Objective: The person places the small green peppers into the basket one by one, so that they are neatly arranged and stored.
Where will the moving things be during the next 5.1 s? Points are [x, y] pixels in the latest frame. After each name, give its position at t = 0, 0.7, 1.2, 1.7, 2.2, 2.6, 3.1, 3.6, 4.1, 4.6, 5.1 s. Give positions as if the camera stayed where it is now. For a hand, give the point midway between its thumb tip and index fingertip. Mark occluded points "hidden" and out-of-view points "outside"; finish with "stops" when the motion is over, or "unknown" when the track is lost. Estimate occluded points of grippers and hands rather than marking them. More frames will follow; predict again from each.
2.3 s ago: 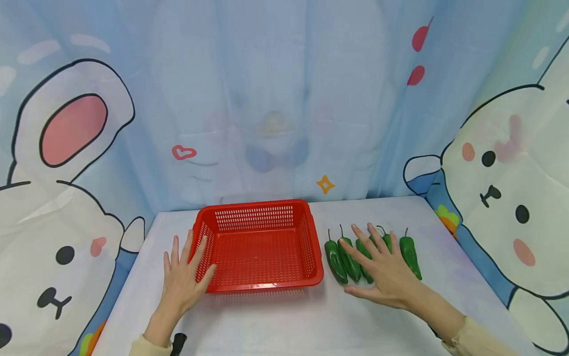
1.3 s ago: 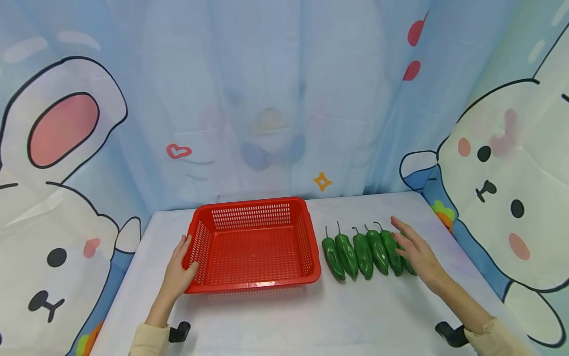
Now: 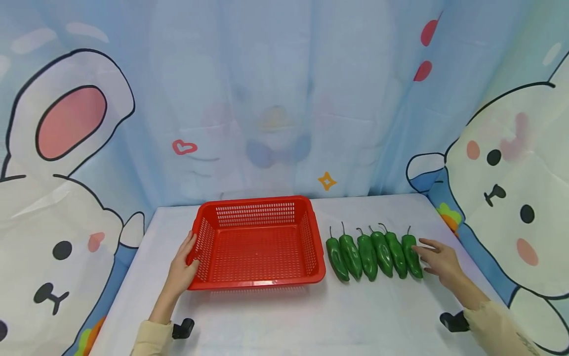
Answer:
small green pepper: [412, 255] [411, 256] [411, 253] [411, 251] [401, 244] [390, 238] [372, 238] [353, 240] [332, 232] [307, 232] [281, 234]
right hand: [427, 241] [428, 248] [430, 247] [431, 244] [422, 236] [409, 230] [391, 228] [373, 229] [354, 220] [330, 221] [302, 224]

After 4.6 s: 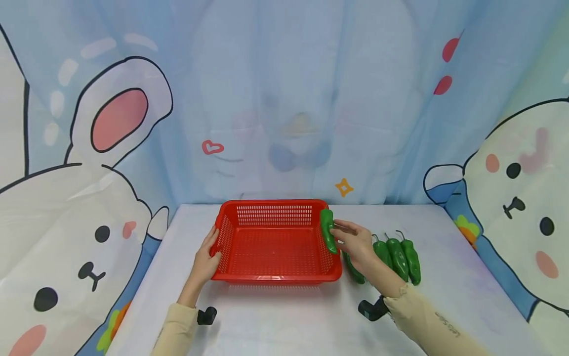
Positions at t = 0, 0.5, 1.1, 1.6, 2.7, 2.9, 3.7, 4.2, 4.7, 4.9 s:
small green pepper: [327, 230] [302, 232] [270, 240] [248, 244] [231, 254] stops
right hand: [347, 224] [320, 225] [289, 232] [268, 236] [252, 244] [253, 246] [253, 234] [263, 216] [287, 213] [298, 212]

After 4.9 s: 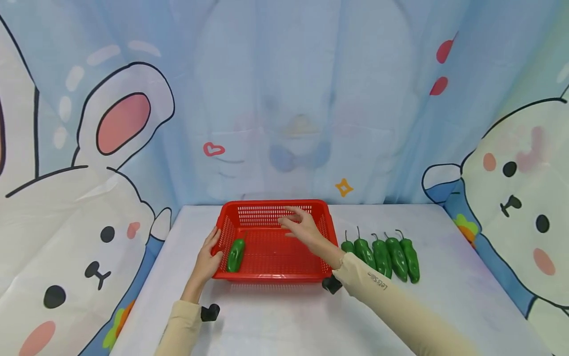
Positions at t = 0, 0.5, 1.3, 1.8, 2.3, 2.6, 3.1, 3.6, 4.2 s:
right hand: [297, 212] [334, 209] [378, 212] [406, 213] [428, 222] [437, 228] [430, 237] [427, 244] [424, 247]

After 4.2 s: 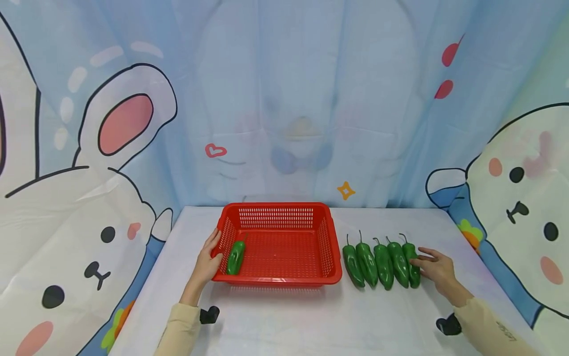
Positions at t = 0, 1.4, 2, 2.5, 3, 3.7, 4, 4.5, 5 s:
small green pepper: [412, 264] [417, 252] [404, 241] [374, 231] [350, 228] [315, 231] [301, 232] [275, 244] [260, 255]
right hand: [427, 253] [437, 240] [424, 229] [393, 216] [368, 213] [335, 217] [321, 220] [297, 231] [281, 241]

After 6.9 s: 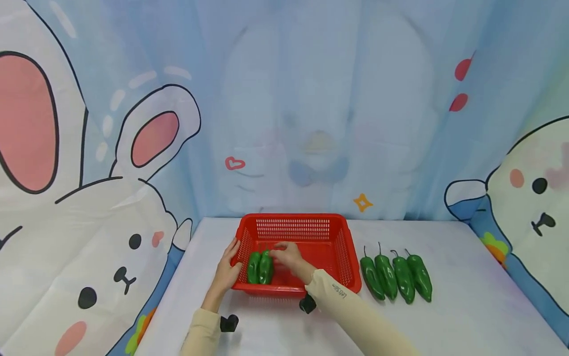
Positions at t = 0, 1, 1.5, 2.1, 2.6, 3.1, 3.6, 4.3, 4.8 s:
right hand: [288, 247] [306, 231] [337, 229] [371, 231] [401, 234] [425, 237] [440, 249] [435, 262] [435, 264]

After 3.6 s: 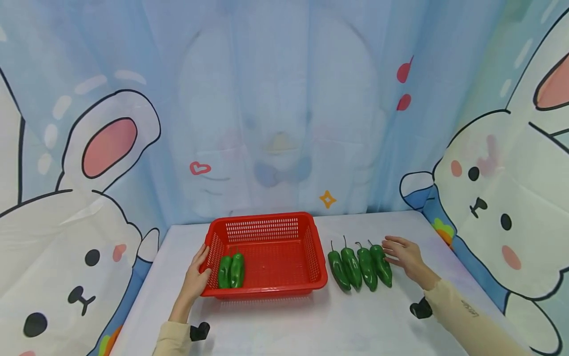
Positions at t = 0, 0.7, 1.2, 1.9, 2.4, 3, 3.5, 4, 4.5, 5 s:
small green pepper: [381, 265] [381, 265] [380, 264] [383, 253] [381, 244] [363, 239] [331, 238] [309, 239] [287, 244] [267, 258]
right hand: [397, 237] [394, 250] [395, 252] [397, 241] [396, 231] [379, 224] [348, 223] [326, 224] [307, 228] [288, 243]

